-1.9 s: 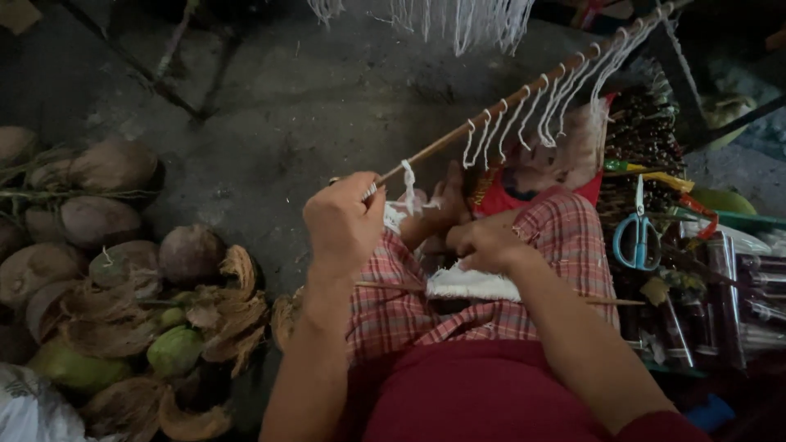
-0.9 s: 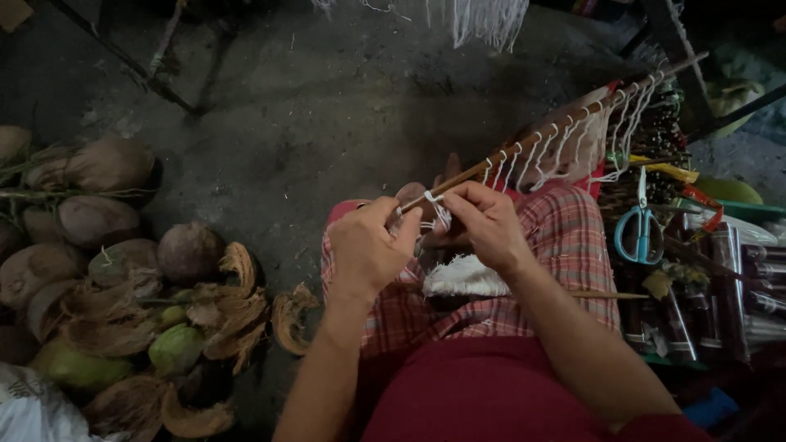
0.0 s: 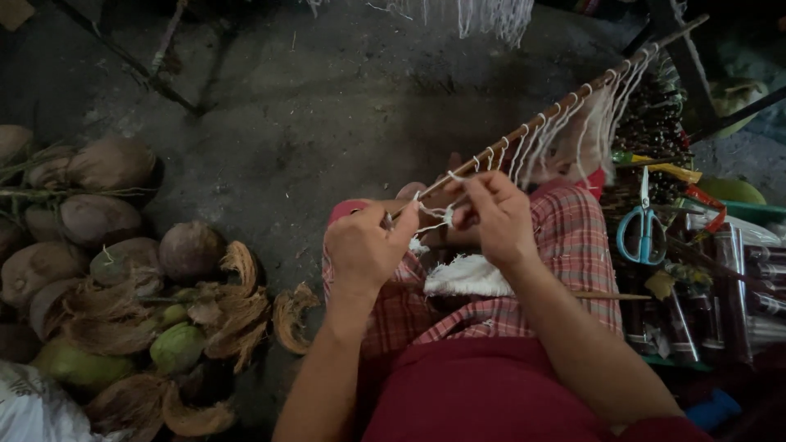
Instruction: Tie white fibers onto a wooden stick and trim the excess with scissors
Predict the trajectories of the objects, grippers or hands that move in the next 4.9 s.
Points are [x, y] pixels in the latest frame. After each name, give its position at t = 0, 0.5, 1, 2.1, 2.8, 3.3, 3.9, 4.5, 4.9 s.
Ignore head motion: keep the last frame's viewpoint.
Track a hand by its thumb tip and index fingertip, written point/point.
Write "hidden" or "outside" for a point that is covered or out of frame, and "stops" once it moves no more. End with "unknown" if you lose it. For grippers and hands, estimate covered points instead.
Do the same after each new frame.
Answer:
wooden stick with hanging white strings: [547, 117] [550, 122] [547, 128] [552, 136] [536, 135] [530, 129] [525, 124] [524, 123] [516, 124]
white fiber strand: [450, 206] [452, 203] [448, 212] [449, 209] [461, 196] [453, 203] [458, 204] [468, 196] [449, 204]
left hand: [424, 211]/[388, 234] [421, 212]/[391, 234] [407, 219]/[393, 236] [424, 213]/[389, 239] [424, 214]/[393, 231] [414, 214]/[383, 231] [408, 210]/[378, 231] stops
right hand: [470, 176]/[459, 188] [439, 204]/[444, 206] [447, 196]/[448, 213] [427, 220]/[437, 225] [454, 199]/[455, 204] [458, 195]/[456, 200] [463, 194]/[458, 201] [474, 185]/[469, 193] [443, 218]/[445, 215]

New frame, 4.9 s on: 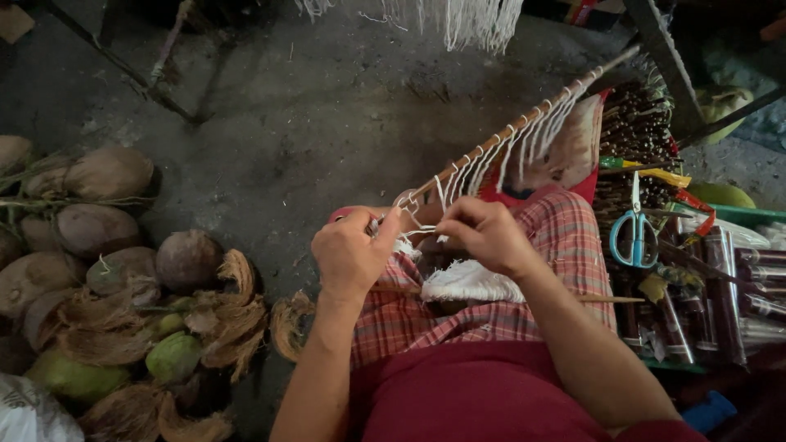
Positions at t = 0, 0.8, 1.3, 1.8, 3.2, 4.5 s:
wooden stick with hanging white strings: [507, 133] [507, 129] [503, 133] [519, 145] [530, 145] [555, 147]
white fiber strand: [443, 211] [462, 204] [447, 213] [438, 224] [425, 219] [428, 220]
left hand: [400, 215]/[372, 236] [398, 217]/[370, 237] [401, 215]/[373, 237] [421, 218]/[390, 242] [425, 220]/[382, 233] [433, 211]/[384, 231]
right hand: [437, 225]/[440, 222] [466, 194]/[462, 199] [452, 211]/[450, 217] [437, 235]/[434, 231] [427, 245]/[416, 214] [429, 206]/[431, 208]

